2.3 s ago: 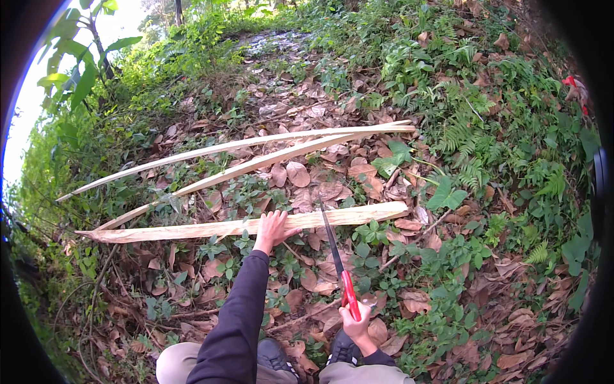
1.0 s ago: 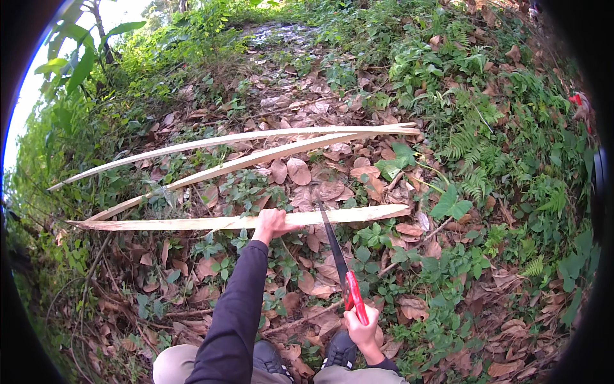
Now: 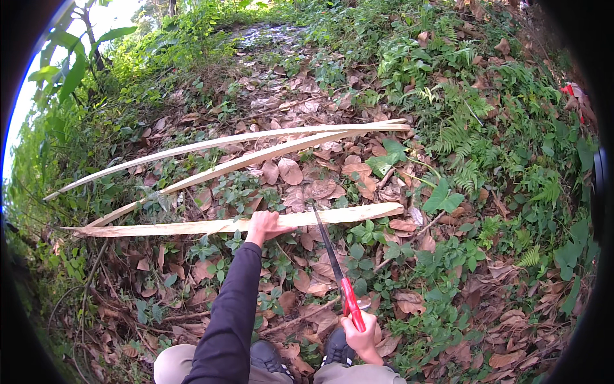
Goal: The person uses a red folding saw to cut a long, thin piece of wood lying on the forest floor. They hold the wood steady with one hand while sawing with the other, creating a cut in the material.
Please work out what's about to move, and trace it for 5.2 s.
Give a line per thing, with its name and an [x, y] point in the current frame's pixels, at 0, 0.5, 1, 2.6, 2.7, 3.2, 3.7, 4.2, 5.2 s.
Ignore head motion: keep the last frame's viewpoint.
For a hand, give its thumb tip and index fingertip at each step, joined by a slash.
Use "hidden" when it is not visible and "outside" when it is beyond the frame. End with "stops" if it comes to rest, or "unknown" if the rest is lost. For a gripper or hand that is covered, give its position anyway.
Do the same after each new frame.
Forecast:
red-handled saw: [339, 274] [337, 270] [333, 265] [338, 265] [337, 265] [336, 258] [335, 257] [338, 262] [326, 234]
left hand: [294, 230]/[270, 225] [294, 221]/[273, 221] [294, 220]/[270, 219] [296, 215]/[281, 212] stops
right hand: [343, 319]/[348, 327] [340, 313]/[347, 320] [337, 306]/[343, 314] [341, 311]/[347, 318] [342, 311]/[348, 318] [341, 303]/[347, 311] [342, 304]/[347, 311] [345, 306]/[349, 315] [330, 271]/[334, 279]

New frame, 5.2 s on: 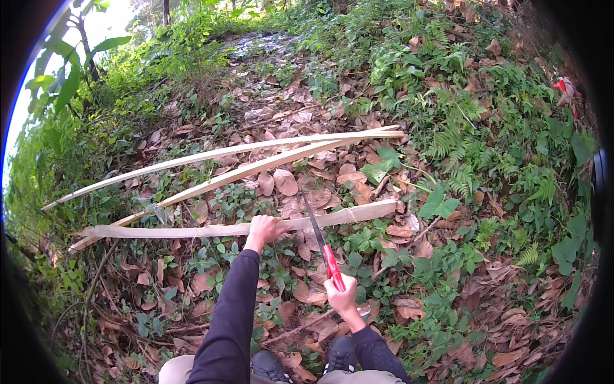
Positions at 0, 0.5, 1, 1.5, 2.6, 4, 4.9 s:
red-handled saw: [322, 244] [331, 263] [321, 239] [321, 240] [319, 238] [323, 253] [315, 215]
right hand: [328, 280]/[333, 288] [338, 305]/[343, 312] [326, 277]/[332, 284] [323, 277]/[328, 284] [323, 272]/[329, 279] [329, 293]/[332, 299] [311, 241]/[315, 249]

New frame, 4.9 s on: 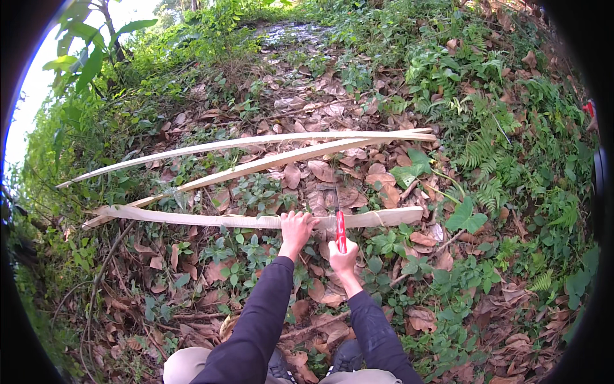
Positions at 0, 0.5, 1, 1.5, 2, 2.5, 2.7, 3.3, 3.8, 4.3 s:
red-handled saw: [340, 213] [336, 210] [344, 252] [351, 252] [346, 227] [344, 233] [349, 263] [355, 266] [351, 259] [345, 249]
right hand: [333, 239]/[336, 248] [337, 242]/[340, 249] [345, 294]/[347, 301] [355, 292]/[357, 299] [349, 260]/[352, 269] [345, 269]/[348, 277] [351, 313]/[355, 320] [357, 314]/[361, 321] [354, 300]/[358, 308] [346, 286]/[350, 294]

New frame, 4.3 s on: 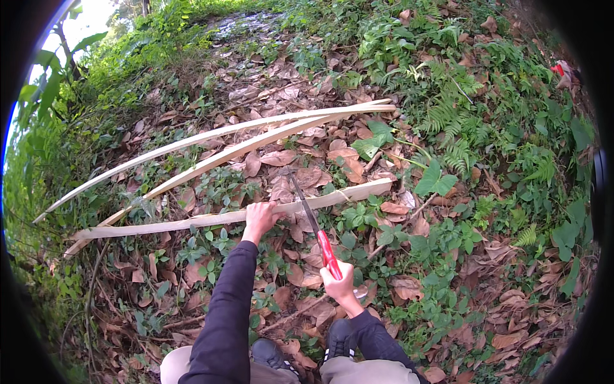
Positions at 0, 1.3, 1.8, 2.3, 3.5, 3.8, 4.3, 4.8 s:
red-handled saw: [316, 228] [318, 237] [315, 232] [316, 233] [319, 192] [336, 220] [341, 229] [323, 230]
long pale wood strip: [235, 216] [230, 223] [231, 223] [216, 226] [208, 226] [216, 224] [219, 225] [220, 229]
left hand: [286, 213]/[273, 207] [290, 218]/[278, 204] [290, 221]/[281, 203] [197, 204]/[184, 169] [235, 221]/[229, 214] [240, 226]/[229, 217] [242, 230]/[228, 208] [248, 236]/[229, 230]
right hand: [323, 266]/[329, 273] [331, 271]/[336, 292] [327, 277]/[334, 279] [325, 276]/[336, 279] [345, 207]/[354, 206] [341, 241]/[346, 248] [339, 261]/[348, 273] [333, 274]/[341, 287]

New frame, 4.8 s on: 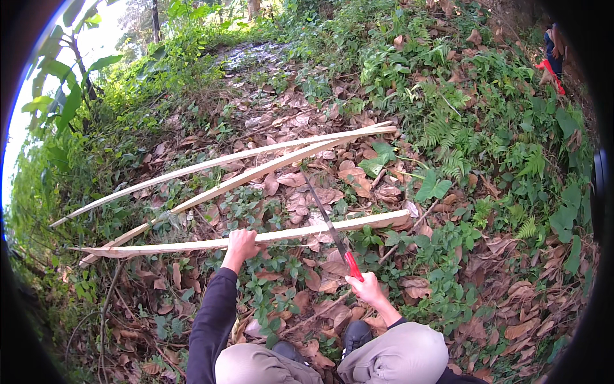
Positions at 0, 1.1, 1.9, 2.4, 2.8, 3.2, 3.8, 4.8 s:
red-handled saw: [337, 239] [331, 239] [326, 240] [338, 227] [330, 228] [326, 227] [324, 238] [325, 217]
left hand: [268, 247]/[251, 243] [271, 241]/[244, 246] [270, 244]/[247, 241] [271, 238]/[247, 237] [271, 233]/[244, 235] [268, 234]/[242, 236] [256, 232]/[234, 230] [268, 234]/[244, 237]
right hand: [347, 278]/[355, 290] [342, 274]/[348, 283] [337, 272]/[340, 273] [351, 255]/[353, 267] [341, 263]/[345, 271] [336, 261]/[341, 270] [327, 267]/[332, 276] [338, 238]/[338, 245]

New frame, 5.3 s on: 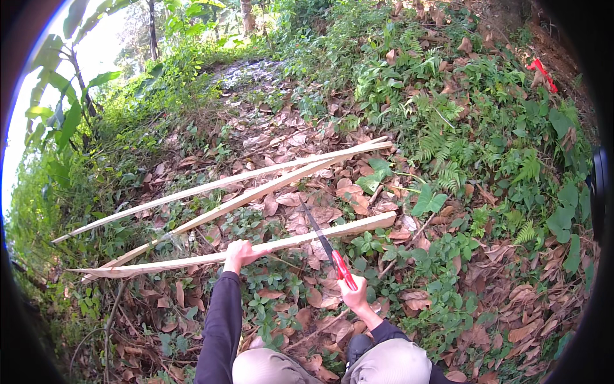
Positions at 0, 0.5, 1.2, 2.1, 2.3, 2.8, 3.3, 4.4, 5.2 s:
red-handled saw: [329, 249] [319, 237] [324, 242] [323, 233] [317, 225] [321, 228] [325, 236] [329, 259] [327, 244]
right hand: [339, 278]/[341, 284] [331, 266]/[335, 273] [335, 274]/[338, 279] [334, 261]/[337, 267] [329, 248]/[329, 253] [334, 252]/[336, 260] [342, 266]/[343, 272] [332, 286]/[336, 293] [334, 272]/[338, 279]

